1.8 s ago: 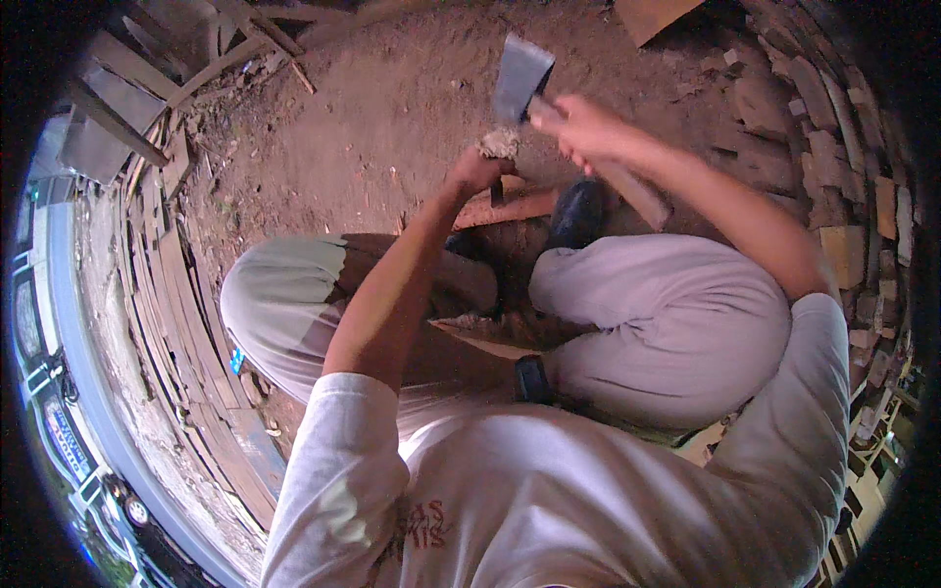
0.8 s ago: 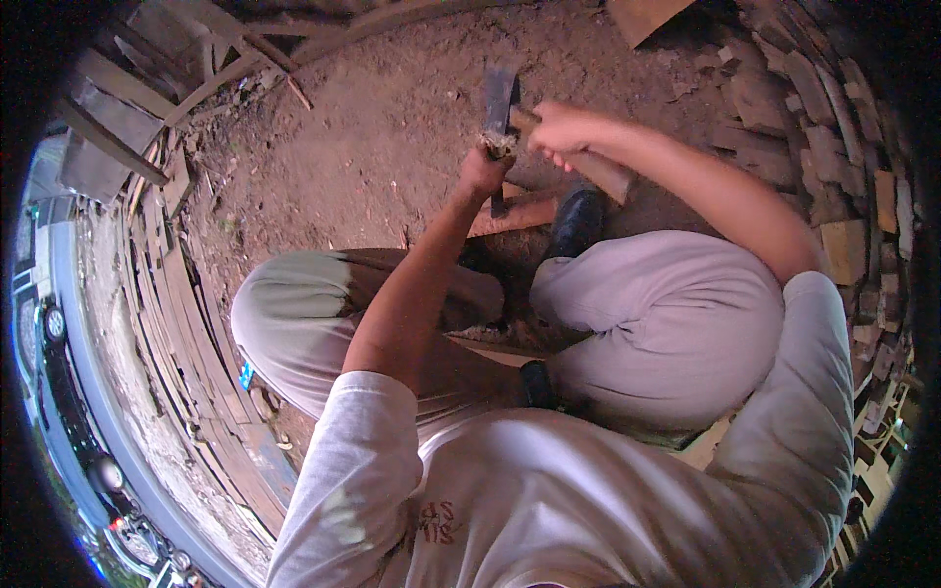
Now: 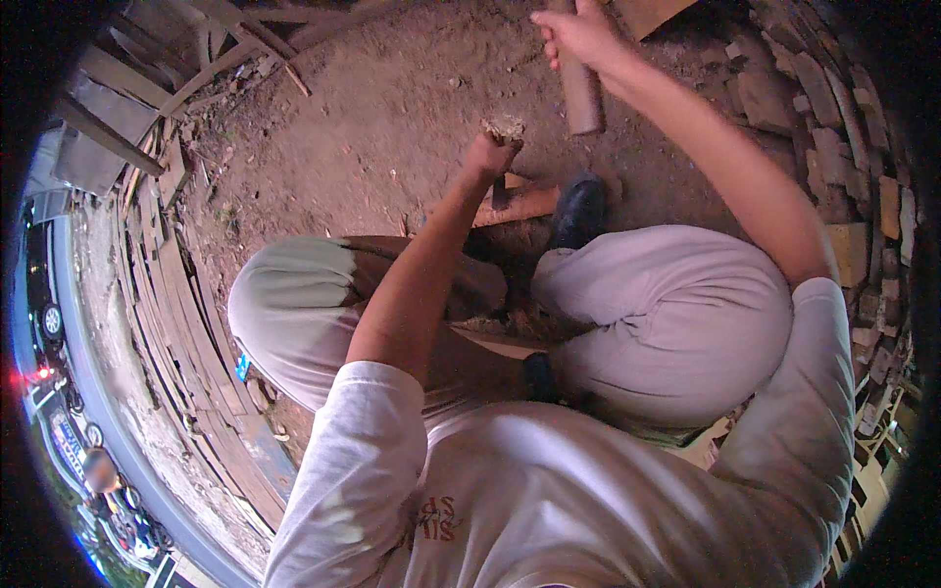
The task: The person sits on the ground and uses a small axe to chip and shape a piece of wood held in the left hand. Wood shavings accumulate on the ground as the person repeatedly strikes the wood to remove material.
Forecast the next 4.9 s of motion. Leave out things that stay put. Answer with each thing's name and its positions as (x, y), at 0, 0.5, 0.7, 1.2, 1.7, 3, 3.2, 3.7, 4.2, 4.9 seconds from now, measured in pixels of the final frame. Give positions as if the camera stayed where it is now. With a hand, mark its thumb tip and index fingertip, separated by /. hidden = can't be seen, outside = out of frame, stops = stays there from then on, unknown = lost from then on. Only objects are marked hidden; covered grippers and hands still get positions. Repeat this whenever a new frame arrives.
small axe with wooden handle: (570, 51) (556, 124) (541, 128) (574, 126) (587, 198) (641, 249) (602, 266) (599, 223) (664, 228) (635, 207)
chisel with frayed wooden handle: (501, 156) (486, 153) (461, 154) (492, 152) (518, 195) (535, 263) (530, 263) (531, 244) (534, 237) (536, 232)
left hand: (518, 143)/(510, 139) (497, 141)/(487, 136) (476, 138)/(462, 127) (519, 145)/(490, 131) (550, 179)/(539, 171) (559, 255)/(556, 249) (553, 252)/(552, 248) (551, 245)/(544, 242) (554, 229)/(548, 231) (557, 224)/(547, 224)
right hand: (531, 22)/(541, 11) (544, 136)/(542, 118) (542, 141)/(539, 118) (569, 142)/(569, 114) (585, 216)/(585, 192) (619, 257)/(631, 199) (582, 271)/(598, 229) (581, 233)/(588, 219) (662, 161)/(663, 154) (613, 186)/(624, 181)

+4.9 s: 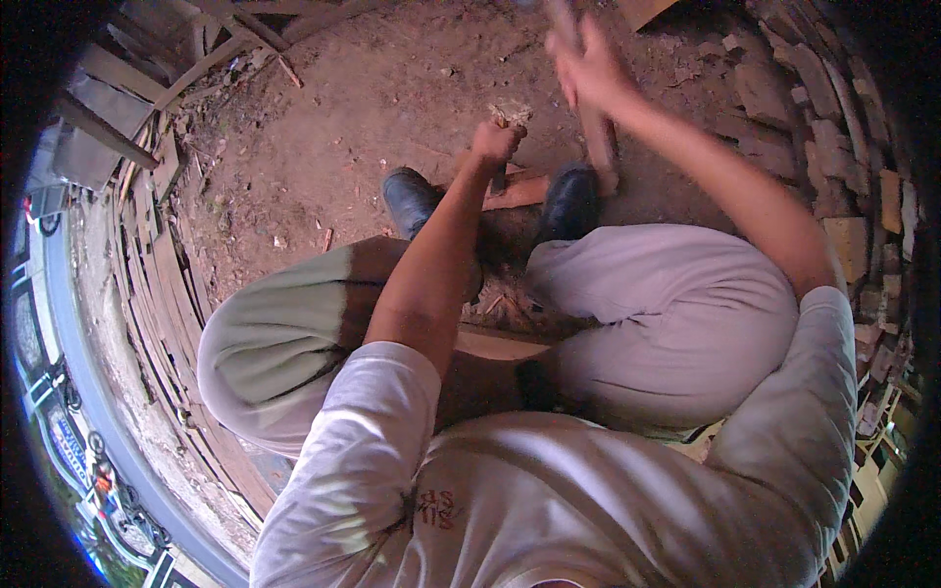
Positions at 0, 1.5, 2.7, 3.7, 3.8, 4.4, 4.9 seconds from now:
small axe with wooden handle: (575, 59) (573, 109) (559, 101) (596, 76) (602, 74) (640, 123) (645, 115)
chisel with frayed wooden handle: (504, 141) (512, 139) (507, 137) (530, 130) (539, 130) (560, 136) (555, 130)
left hand: (524, 130)/(514, 133) (526, 122)/(526, 124) (523, 125)/(520, 127) (546, 117)/(546, 118) (556, 122)/(555, 120) (580, 133)/(573, 127) (577, 126)/(565, 133)
right hand: (547, 40)/(560, 42) (550, 94)/(562, 88) (543, 82)/(553, 79) (577, 73)/(585, 76) (582, 69)/(590, 73) (633, 101)/(639, 106) (635, 100)/(639, 105)

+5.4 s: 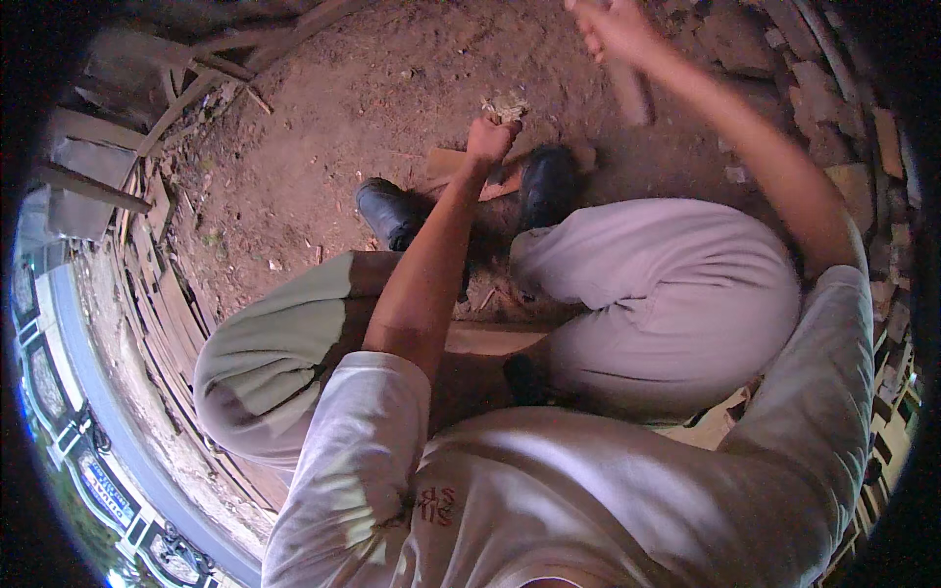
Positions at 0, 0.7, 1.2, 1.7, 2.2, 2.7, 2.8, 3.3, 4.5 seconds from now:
small axe with wooden handle: (613, 44) (534, 70) (554, 48) (544, 73) (522, 97) (521, 29) (522, 32) (497, 65) (469, 34)
chisel with frayed wooden handle: (501, 134) (484, 135) (467, 113) (458, 140) (465, 139) (458, 132) stops
left hand: (509, 126)/(502, 137) (496, 129)/(490, 136) (485, 98)/(486, 99) (471, 122)/(471, 119) (478, 123)/(478, 121) (473, 114)/(471, 114) (479, 116)/(477, 116) (473, 115)/(472, 118) (473, 111)/(471, 117)
right hand: (553, 3)/outside (515, 78)/(524, 64) (530, 53)/(539, 40) (521, 75)/(528, 71) (498, 99)/(511, 89) (477, 17)/(493, 18) (480, 23)/(496, 24) (473, 65)/(481, 48) outside/(438, 0)

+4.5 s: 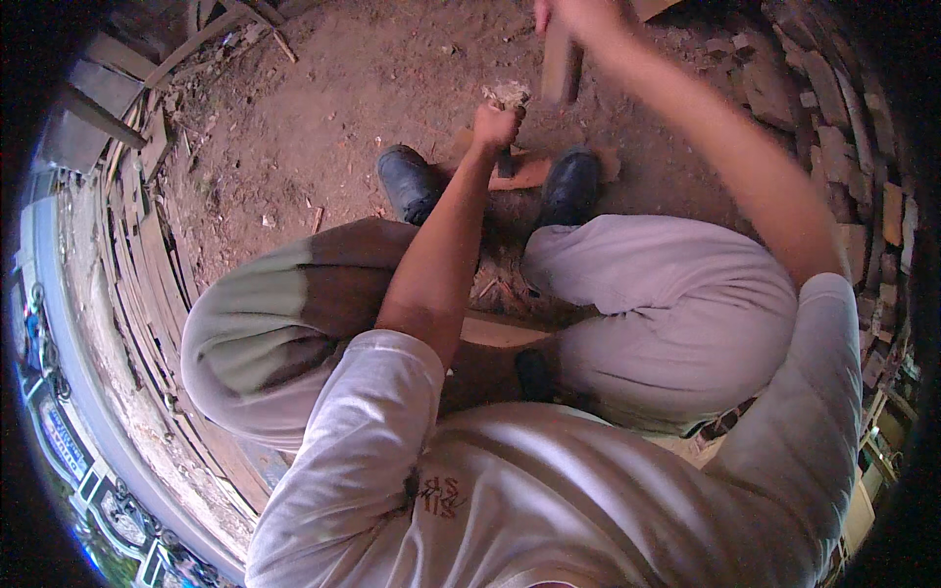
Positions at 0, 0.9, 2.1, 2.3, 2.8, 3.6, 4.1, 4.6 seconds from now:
small axe with wooden handle: (563, 37) (582, 82) (663, 2) (593, 57) (600, 89) (616, 96) stops
chisel with frayed wooden handle: (504, 125) (502, 123) (488, 85) (494, 115) (468, 170) (492, 168) (473, 178) (480, 182)
left hand: (523, 111)/(518, 116) (516, 105)/(513, 107) (514, 57)/(509, 51) (513, 94)/(508, 93) (492, 146)/(478, 148) (515, 154)/(513, 149) (499, 155)/(501, 153) (505, 165)/(503, 158)
right hand: outside (565, 86)/(572, 92) outside (581, 63)/(590, 73) (591, 102)/(602, 106) (605, 102)/(618, 109) (611, 110)/(623, 117) (612, 108)/(624, 114)

